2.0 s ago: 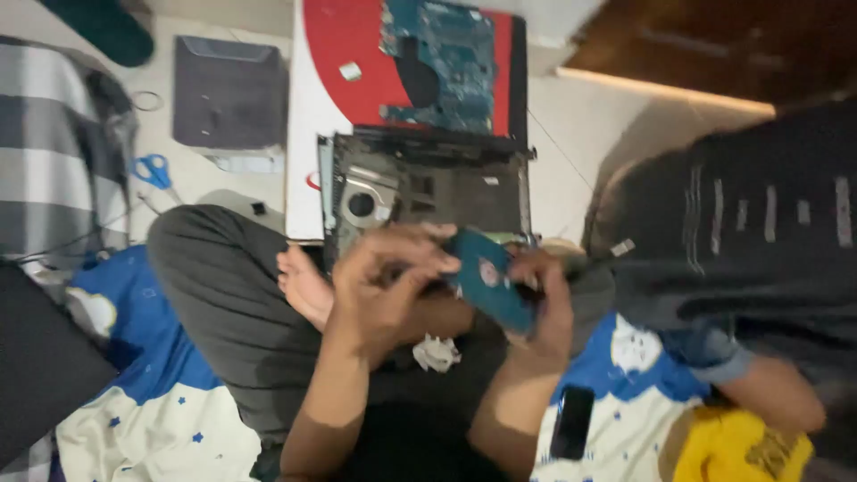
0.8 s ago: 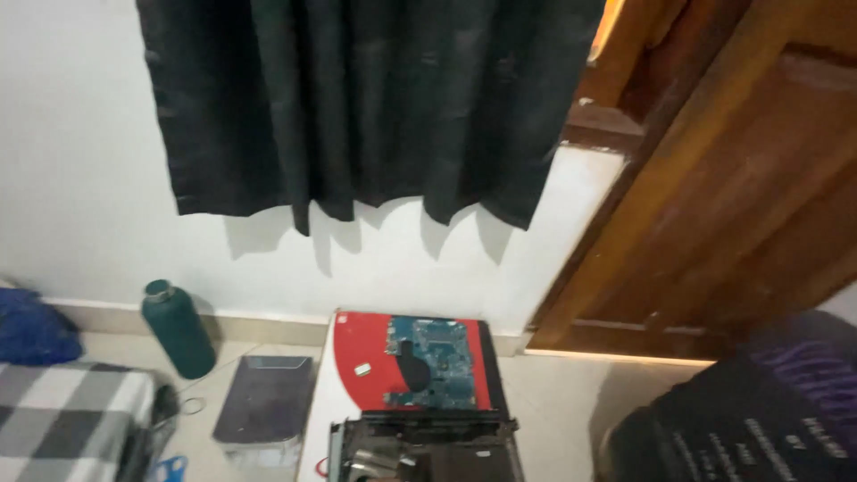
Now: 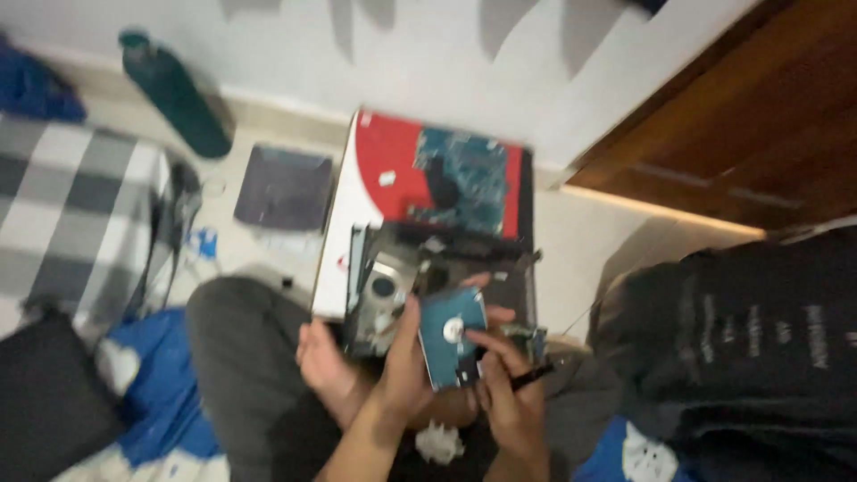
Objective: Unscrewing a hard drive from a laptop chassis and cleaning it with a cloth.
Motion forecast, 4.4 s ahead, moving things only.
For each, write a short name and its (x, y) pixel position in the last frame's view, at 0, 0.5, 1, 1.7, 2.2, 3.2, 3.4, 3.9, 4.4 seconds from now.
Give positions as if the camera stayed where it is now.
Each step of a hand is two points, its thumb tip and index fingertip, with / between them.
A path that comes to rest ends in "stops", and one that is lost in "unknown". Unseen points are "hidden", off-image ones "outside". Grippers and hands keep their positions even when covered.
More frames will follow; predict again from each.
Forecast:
blue hard drive: (454, 336) (413, 331) (416, 336) (419, 342) (420, 344) (427, 337) (427, 335) (409, 327) (392, 333)
black screwdriver: (530, 376) (518, 356) (535, 372) (520, 391) (520, 392) (520, 379) (520, 376) (482, 367) (464, 370)
left hand: (410, 296)/(483, 284) (366, 287)/(447, 273) (386, 301)/(449, 281) (414, 321)/(454, 287) (418, 326)/(454, 290) (448, 361)/(454, 289) (444, 357)/(452, 287) (409, 355)/(430, 282) (399, 358)/(417, 286)
right hand: (492, 351)/(469, 338) (521, 361)/(528, 349) (550, 388)/(537, 362) (508, 393)/(496, 383) (507, 396)/(495, 385) (475, 362)/(567, 356) (476, 364)/(578, 358) (512, 371)/(514, 380) (487, 378)/(484, 384)

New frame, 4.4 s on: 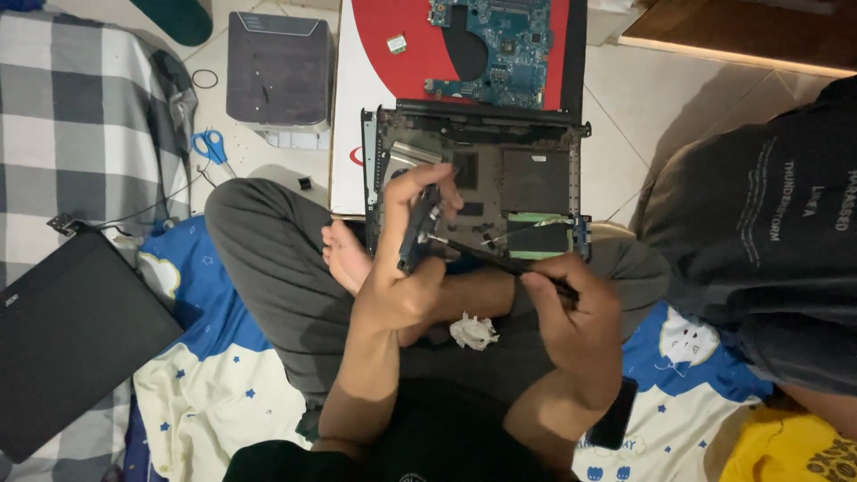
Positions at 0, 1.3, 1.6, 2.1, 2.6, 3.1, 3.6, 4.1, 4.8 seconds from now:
blue hard drive: (419, 230) (421, 249) (441, 251) (441, 249) (415, 305) (397, 312) (391, 308) (389, 309) (400, 320)
black screwdriver: (506, 265) (509, 298) (514, 297) (505, 296) (467, 315) (448, 318) (503, 328) (499, 337) (504, 337)
left hand: (430, 258)/(445, 171) (384, 230)/(453, 196) (450, 260)/(476, 210) (459, 284)/(467, 211) (437, 325)/(436, 267) (423, 331)/(415, 272) (421, 326)/(402, 263) (406, 342)/(397, 265) (431, 341)/(405, 274)
right hand: (533, 273)/(529, 280) (509, 310)/(522, 299) (524, 306)/(528, 318) (519, 308)/(501, 298) (500, 323)/(454, 311) (494, 352)/(461, 308) (508, 337)/(470, 312) (518, 355)/(474, 315) (520, 348)/(471, 320)

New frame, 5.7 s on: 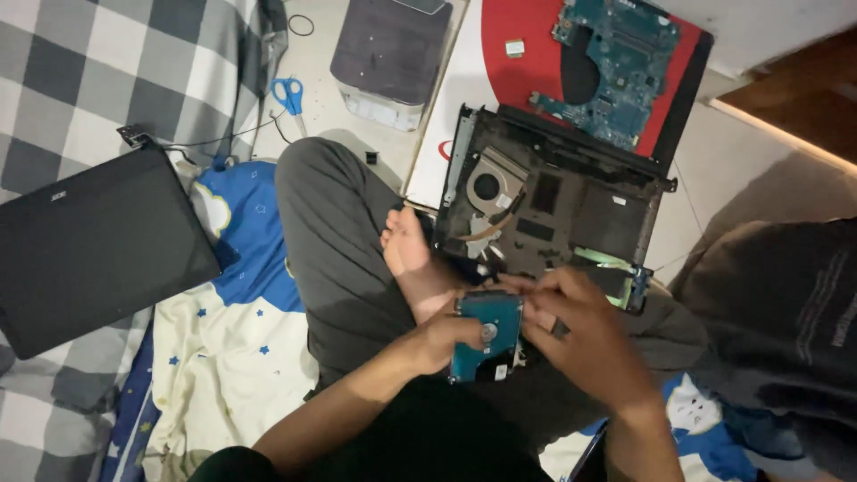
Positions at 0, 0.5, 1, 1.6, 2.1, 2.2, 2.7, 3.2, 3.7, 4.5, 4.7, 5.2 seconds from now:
blue hard drive: (486, 337) (415, 313) (325, 234) (415, 277) (341, 223) (336, 220) (349, 230) (409, 298) (554, 359) (516, 405) (521, 425) (511, 428)
left hand: (488, 338)/(523, 306) (423, 328)/(472, 294) (319, 241)/(341, 219) (408, 287)/(410, 277) (348, 221)/(335, 220) (339, 213)/(338, 210) (345, 230)/(357, 221) (401, 247)/(399, 242) (541, 386)/(598, 370) (516, 428)/(559, 403) (518, 447)/(560, 444) (527, 451)/(578, 429)
right hand: (524, 316)/(531, 324) (480, 269)/(479, 270) (435, 70)/(430, 79) (390, 75)/(387, 51) (371, 66)/(357, 71) (369, 67)/(366, 75) (363, 35)/(352, 32) (475, 222)/(468, 217) (605, 318)/(590, 310) (618, 384)/(590, 375) (598, 412)/(577, 411) (583, 403)/(559, 400)

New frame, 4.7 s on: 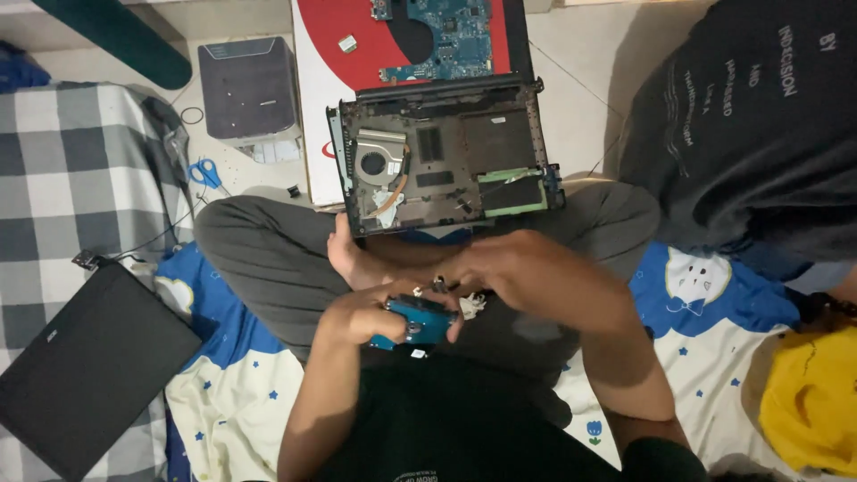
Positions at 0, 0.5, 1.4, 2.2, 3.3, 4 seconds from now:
blue hard drive: (412, 325) (421, 337) (431, 330) (383, 237) (402, 239) (397, 209)
left hand: (416, 344)/(457, 328) (436, 348)/(485, 314) (440, 337)/(463, 310) (370, 246)/(399, 200) (399, 245)/(404, 201) (412, 207)/(410, 182)
right hand: (463, 282)/(445, 289) (476, 289)/(454, 295) (470, 288)/(460, 287) (442, 241)/(435, 189) (464, 239)/(459, 206) (480, 243)/(467, 225)

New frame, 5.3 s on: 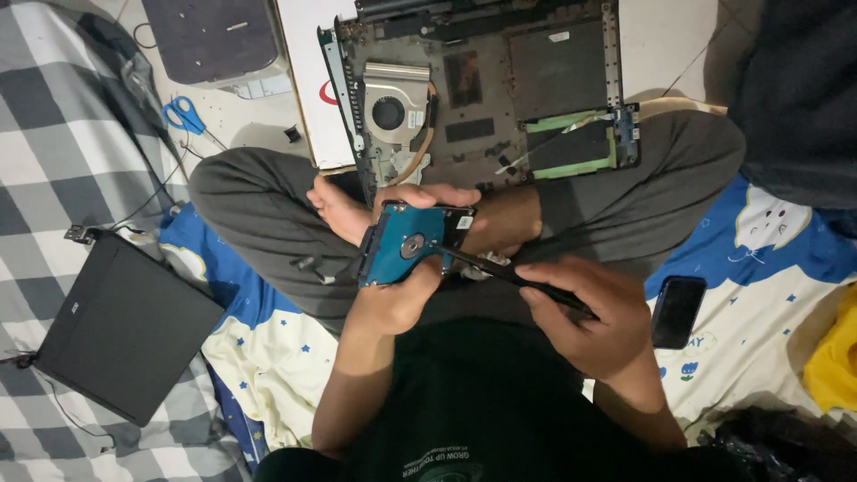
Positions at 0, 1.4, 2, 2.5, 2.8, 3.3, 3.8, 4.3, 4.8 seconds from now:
blue hard drive: (415, 245) (406, 285) (387, 299) (402, 272) (399, 258) (403, 265) (413, 285) (407, 272) (407, 276)
black screwdriver: (516, 277) (463, 289) (445, 285) (503, 270) (529, 289) (511, 286) (507, 291) (504, 294) (494, 289)
left hand: (441, 247)/(435, 210) (444, 316)/(445, 250) (416, 297)/(433, 259) (441, 296)/(426, 234) (434, 280)/(418, 214) (441, 291)/(393, 212) (450, 301)/(441, 249) (447, 293)/(438, 244) (452, 287)/(439, 240)
right hand: (523, 291)/(521, 271) (496, 304)/(455, 283) (484, 320)/(467, 283) (500, 276)/(493, 261) (512, 292)/(499, 276) (505, 298)/(492, 277) (511, 300)/(499, 289) (503, 311)/(491, 274) (503, 307)/(496, 284)

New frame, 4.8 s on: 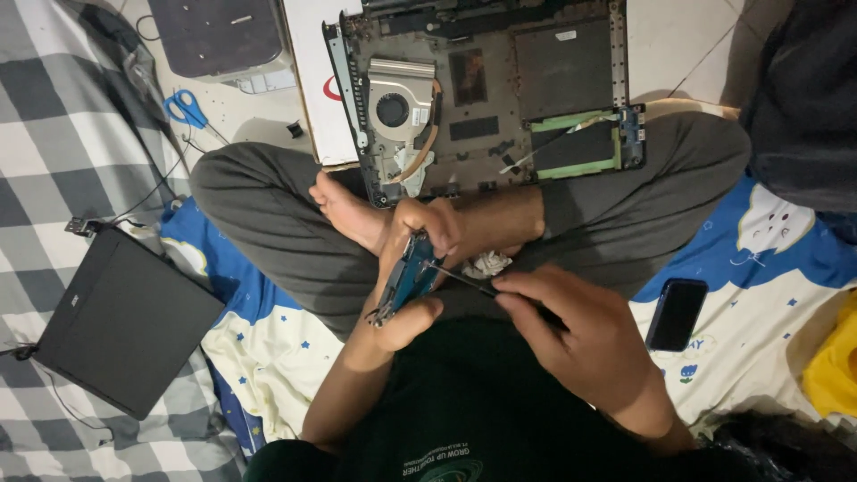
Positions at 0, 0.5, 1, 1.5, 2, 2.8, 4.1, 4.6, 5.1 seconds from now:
blue hard drive: (406, 277) (403, 279) (405, 279) (403, 279) (403, 277) (400, 273) (402, 279) (401, 270) (394, 248)
left hand: (451, 288)/(438, 241) (442, 307)/(431, 261) (447, 294)/(437, 248) (442, 288)/(438, 247) (448, 293)/(437, 249) (439, 295)/(435, 247) (440, 296)/(433, 251) (387, 265)/(431, 249) (403, 271)/(408, 219)
right hand: (502, 308)/(496, 285) (488, 316)/(496, 288) (503, 308)/(500, 285) (491, 313)/(498, 285) (500, 306)/(492, 279) (493, 308)/(484, 283) (484, 314)/(487, 287) (487, 308)/(473, 277) (500, 295)/(485, 267)

